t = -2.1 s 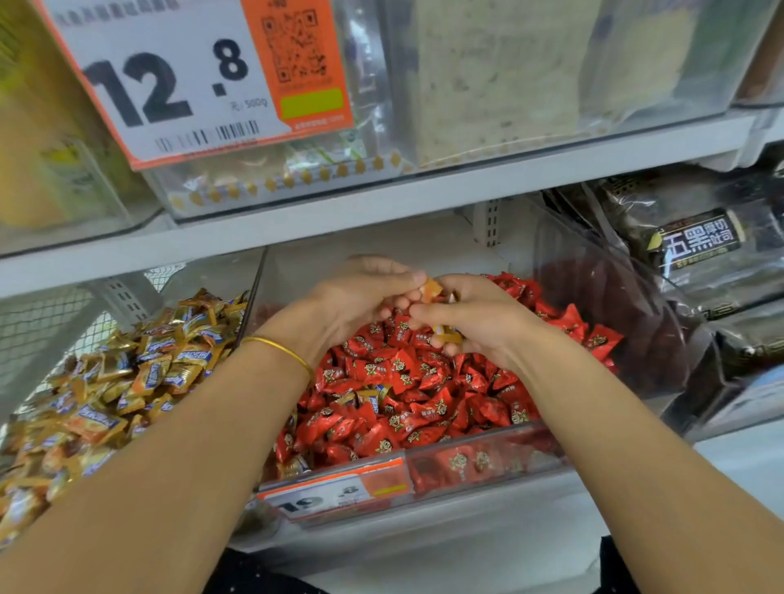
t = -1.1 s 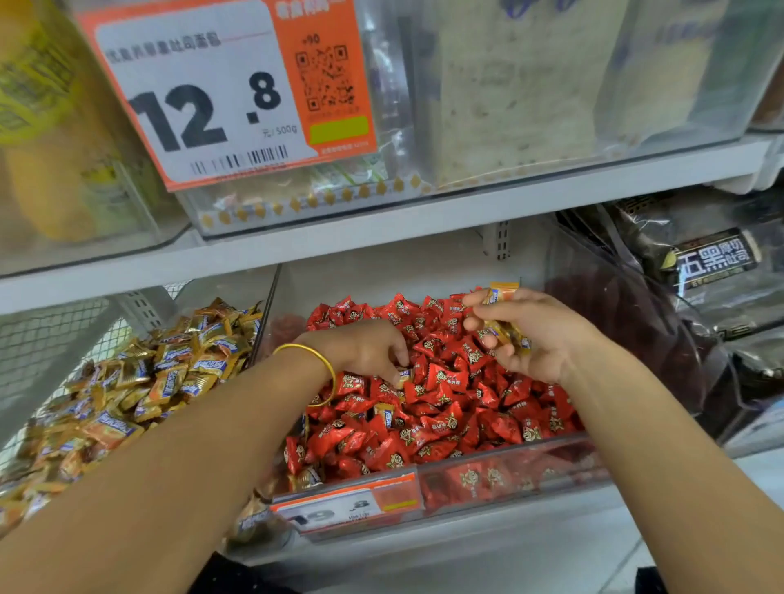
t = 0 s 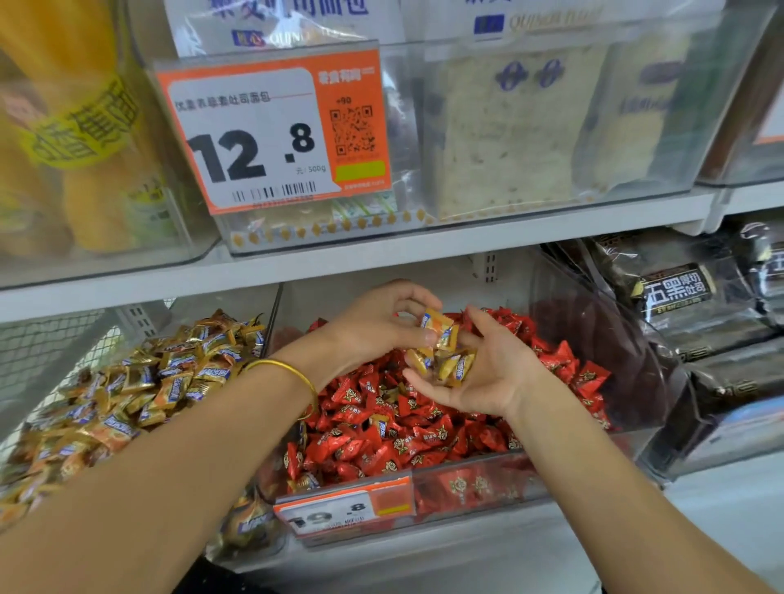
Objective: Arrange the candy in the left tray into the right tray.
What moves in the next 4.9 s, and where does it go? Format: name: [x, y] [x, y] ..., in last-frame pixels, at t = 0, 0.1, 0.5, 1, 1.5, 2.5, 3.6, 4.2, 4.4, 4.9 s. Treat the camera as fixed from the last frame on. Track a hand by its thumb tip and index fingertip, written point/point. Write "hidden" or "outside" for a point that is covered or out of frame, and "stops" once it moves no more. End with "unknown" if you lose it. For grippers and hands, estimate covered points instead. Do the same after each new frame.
handful of gold-wrapped candies: [443, 360] [447, 356] [468, 351] [487, 346] [482, 356] [377, 376] hidden hidden hidden hidden
gold-wrapped Snickers candy: [439, 329] [444, 328] [473, 363] [495, 359] [490, 369] [370, 409] hidden hidden hidden hidden
gold-wrapped Snickers candy: hidden hidden hidden [376, 386] [359, 380] [296, 358] hidden hidden hidden hidden
handful of gold-wrapped candies: hidden hidden hidden hidden hidden hidden hidden [406, 384] [412, 358] [478, 353]
left hand: [436, 340]/[443, 310] [440, 341]/[447, 305] [403, 363]/[411, 356] [392, 320]/[401, 302] [400, 396]/[395, 369] [300, 359]/[293, 357] [350, 371]/[371, 326] [335, 373]/[359, 355] [376, 399]/[376, 366] [412, 373]/[419, 352]
right hand: [456, 304]/[414, 327] [457, 291]/[414, 318] [448, 312]/[453, 320] [466, 306]/[468, 316] [458, 313]/[459, 321] [338, 333]/[333, 342] [411, 420]/[392, 405] [405, 386]/[400, 379] [410, 348]/[400, 338] [482, 338]/[473, 337]

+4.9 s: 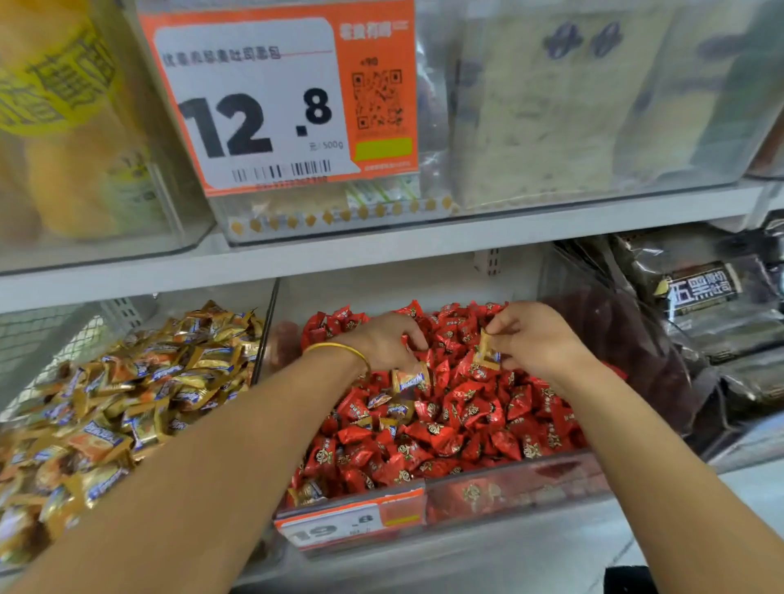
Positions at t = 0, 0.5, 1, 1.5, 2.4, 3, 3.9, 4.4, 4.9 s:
handful of gold-wrapped candies: [488, 352] [422, 346] [482, 338] [483, 338] [472, 349] [211, 338] hidden hidden hidden
gold-wrapped Snickers candy: [410, 380] [411, 352] hidden hidden hidden hidden hidden hidden hidden
few gold-wrapped candies: hidden hidden hidden hidden [400, 343] [128, 328] hidden hidden hidden
left hand: [417, 372]/[424, 349] [419, 335]/[419, 326] [406, 391]/[410, 386] [406, 404]/[409, 397] [404, 343]/[405, 323] [145, 321]/[154, 306] [285, 343]/[308, 303] [286, 347]/[311, 314] [285, 347]/[312, 318]
right hand: [492, 336]/[484, 335] [403, 354]/[414, 355] [464, 327]/[470, 319] [452, 304]/[460, 315] [441, 328]/[439, 329] [190, 301]/[198, 301] [400, 370]/[391, 342] [371, 392]/[371, 363] [325, 388]/[306, 377]

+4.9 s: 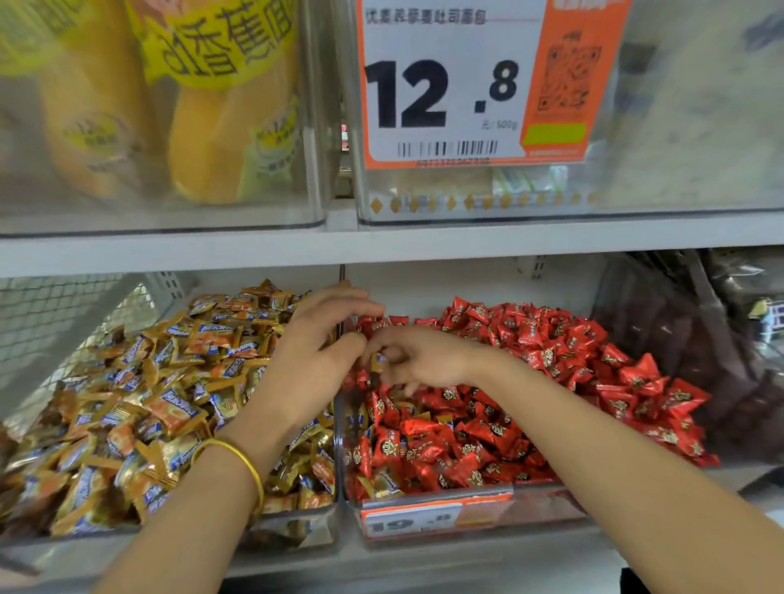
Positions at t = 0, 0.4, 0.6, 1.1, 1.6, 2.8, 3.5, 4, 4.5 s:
handful of gold-wrapped candies: [379, 363] [417, 333] [424, 322] [440, 298] hidden hidden [505, 356] hidden hidden
few gold-wrapped candies: hidden hidden hidden hidden [401, 394] [420, 385] [418, 329] hidden hidden
left hand: [356, 333]/[390, 306] [356, 331]/[390, 307] [356, 332]/[389, 308] [369, 328]/[393, 304] [377, 365]/[398, 375] [414, 405]/[413, 384] [436, 333]/[439, 324] [206, 334]/[198, 265] [300, 384]/[301, 331]
right hand: [382, 378]/[363, 365] [419, 338]/[397, 326] [414, 337]/[388, 340] [416, 306]/[423, 307] [454, 341]/[456, 361] [449, 362]/[443, 368] [475, 338]/[464, 340] [286, 326]/[293, 286] [389, 317]/[370, 289]

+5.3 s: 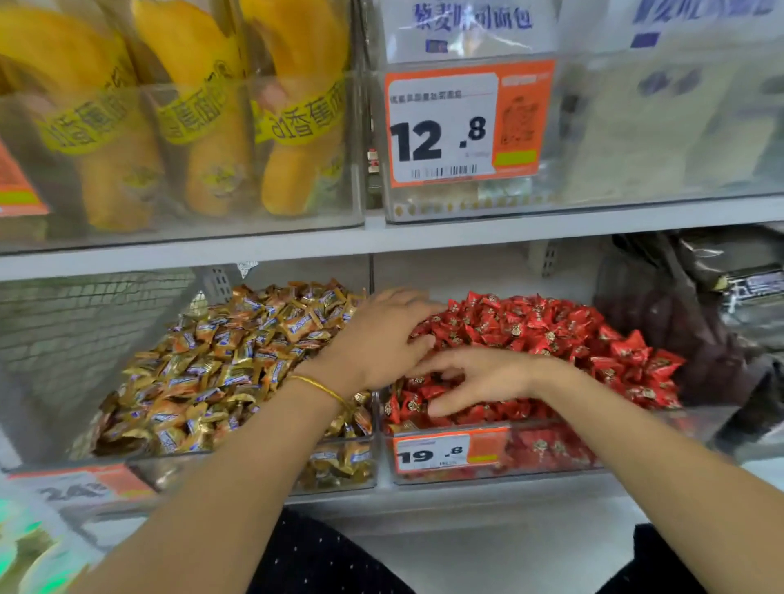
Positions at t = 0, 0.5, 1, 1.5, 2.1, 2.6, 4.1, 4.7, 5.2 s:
handful of gold-wrapped candies: hidden [479, 362] [476, 381] [463, 367] [444, 352] [427, 338] [520, 332] [523, 338] [515, 338]
gold-wrapped Snickers candy: hidden hidden hidden hidden hidden hidden hidden [441, 308] [477, 326]
left hand: [435, 330]/[448, 295] [406, 328]/[431, 303] [406, 328]/[431, 303] [405, 330]/[429, 306] [392, 329]/[418, 304] [395, 326]/[417, 307] [427, 400]/[424, 378] [440, 331]/[446, 326] [476, 338]/[474, 308]
right hand: [426, 408]/[405, 380] [465, 350]/[453, 334] [464, 333]/[457, 299] [466, 373]/[464, 368] [387, 383]/[386, 370] [435, 338]/[426, 330] [484, 318]/[491, 320] [483, 322]/[486, 326] [492, 286]/[454, 333]

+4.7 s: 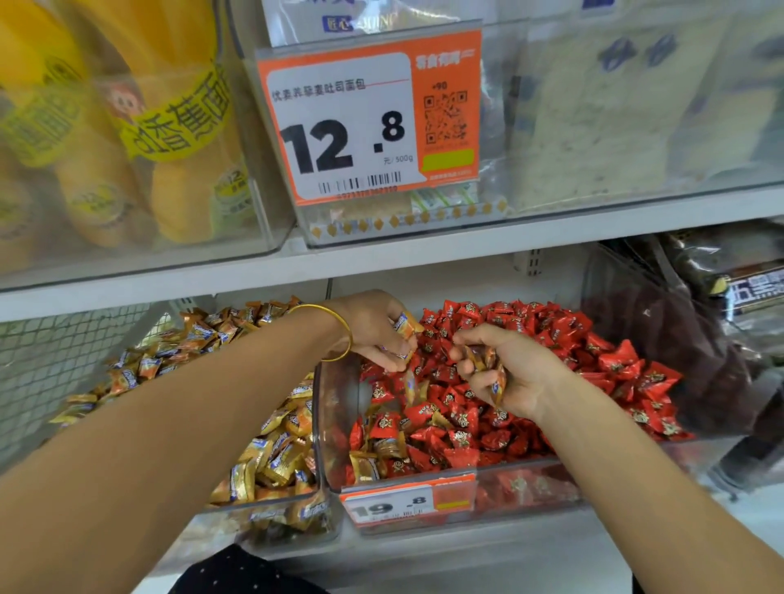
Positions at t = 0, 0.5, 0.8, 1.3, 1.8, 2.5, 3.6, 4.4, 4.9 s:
handful of gold-wrapped candies: [486, 369] [475, 371] [471, 367] [485, 361] [478, 371] [483, 353] [223, 359] hidden hidden
gold-wrapped Snickers candy: [407, 326] [446, 346] [453, 345] [468, 338] hidden hidden hidden hidden hidden
gold-wrapped Snickers candy: hidden hidden [395, 398] [413, 402] [459, 340] [470, 340] hidden hidden hidden
left hand: [407, 352]/[413, 346] [445, 360]/[442, 325] [431, 336]/[440, 309] [410, 414]/[409, 385] [459, 339]/[455, 327] [404, 410]/[399, 386] [225, 339]/[224, 330] [352, 361]/[362, 324] [348, 364]/[363, 337]
right hand: [452, 341]/[454, 346] [460, 300]/[419, 356] [444, 330]/[447, 353] [461, 329]/[461, 349] [459, 319]/[440, 360] [457, 323]/[462, 337] [247, 319]/[262, 321] [384, 415]/[371, 395] [389, 429]/[392, 416]

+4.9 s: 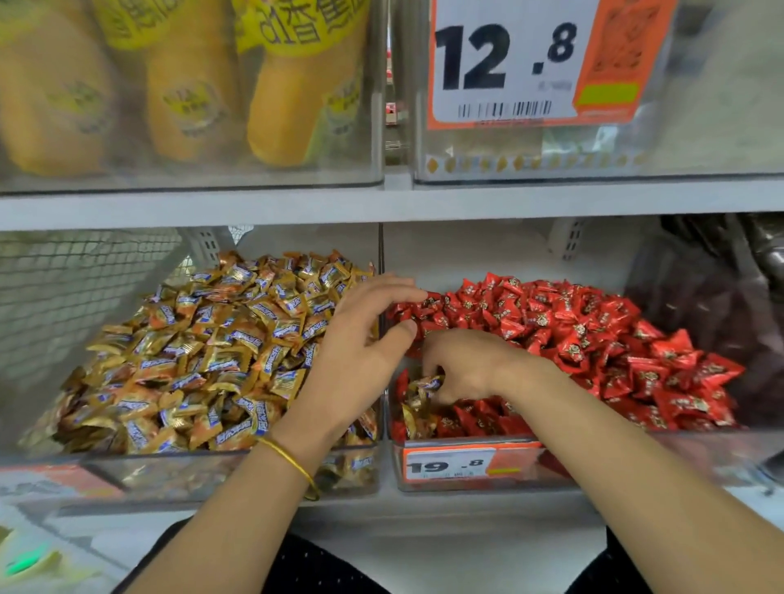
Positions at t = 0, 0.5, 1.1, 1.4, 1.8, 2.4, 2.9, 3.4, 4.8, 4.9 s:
handful of gold-wrapped candies: [424, 389] [493, 319] [564, 346] [547, 347] [525, 347] [544, 355] [550, 341] hidden hidden hidden
few gold-wrapped candies: hidden hidden hidden hidden [443, 358] [454, 352] [465, 347] hidden hidden hidden
left hand: [408, 322]/[433, 294] [427, 280]/[459, 277] [445, 384]/[437, 356] [442, 380]/[439, 372] [458, 355]/[447, 321] [441, 387]/[447, 388] [468, 339]/[471, 343] [268, 267]/[266, 242] [430, 324]/[460, 312] [431, 326]/[460, 312]
right hand: [428, 394]/[429, 381] [474, 322]/[470, 318] [525, 312]/[547, 329] [479, 390]/[488, 384] [519, 335]/[522, 326] [497, 325]/[493, 332] [508, 299]/[520, 320] [270, 224]/[277, 246] [468, 434]/[430, 428] [444, 454]/[415, 448]

